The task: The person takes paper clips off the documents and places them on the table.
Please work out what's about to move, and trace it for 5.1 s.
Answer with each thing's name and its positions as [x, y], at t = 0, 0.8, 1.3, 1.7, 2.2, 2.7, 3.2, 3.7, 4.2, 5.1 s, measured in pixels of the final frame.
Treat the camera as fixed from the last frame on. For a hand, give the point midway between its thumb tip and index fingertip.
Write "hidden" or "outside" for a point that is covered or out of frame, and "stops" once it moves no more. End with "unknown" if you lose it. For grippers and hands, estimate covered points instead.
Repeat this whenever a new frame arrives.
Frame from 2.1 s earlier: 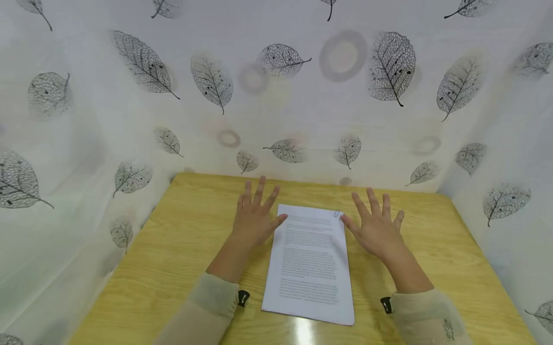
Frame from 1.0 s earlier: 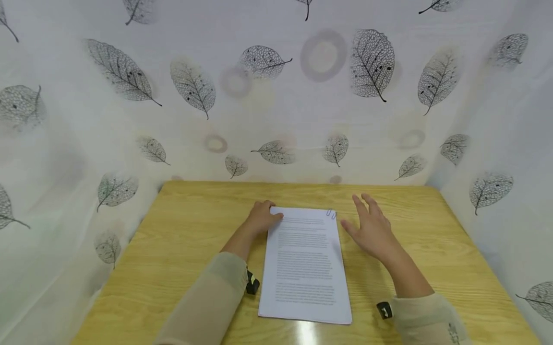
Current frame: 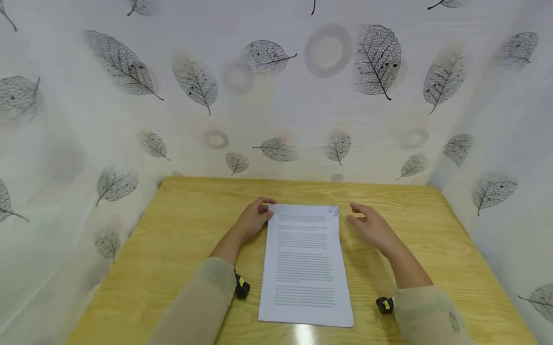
dark metal paper clip: [336, 212] [337, 206] [339, 206] [340, 206] [344, 206] [356, 207] [359, 210] [359, 209] [359, 210] hidden
right hand: [348, 210] [336, 208] [337, 207] [338, 208] [343, 207] [356, 211] [359, 213] [359, 211] [360, 210] [355, 196]

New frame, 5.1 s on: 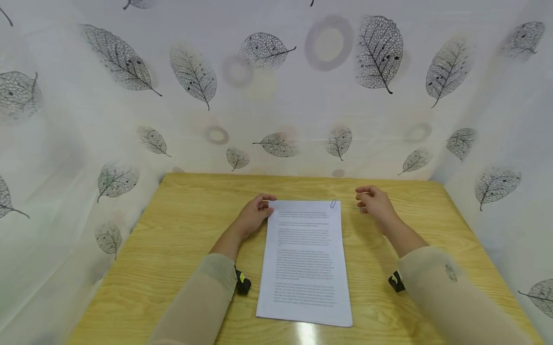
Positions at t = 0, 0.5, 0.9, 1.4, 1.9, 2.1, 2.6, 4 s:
dark metal paper clip: [333, 204] [332, 203] [332, 202] [333, 202] [334, 204] [335, 204] [335, 204] [346, 201]
right hand: [356, 192] [337, 198] [332, 201] [331, 201] [333, 204] [333, 205] [333, 204] [345, 200]

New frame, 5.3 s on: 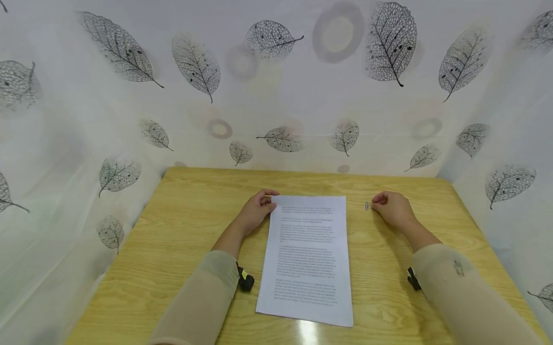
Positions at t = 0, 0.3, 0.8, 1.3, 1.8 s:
right hand: [373, 205] [371, 205] [374, 202] [384, 196] [373, 197]

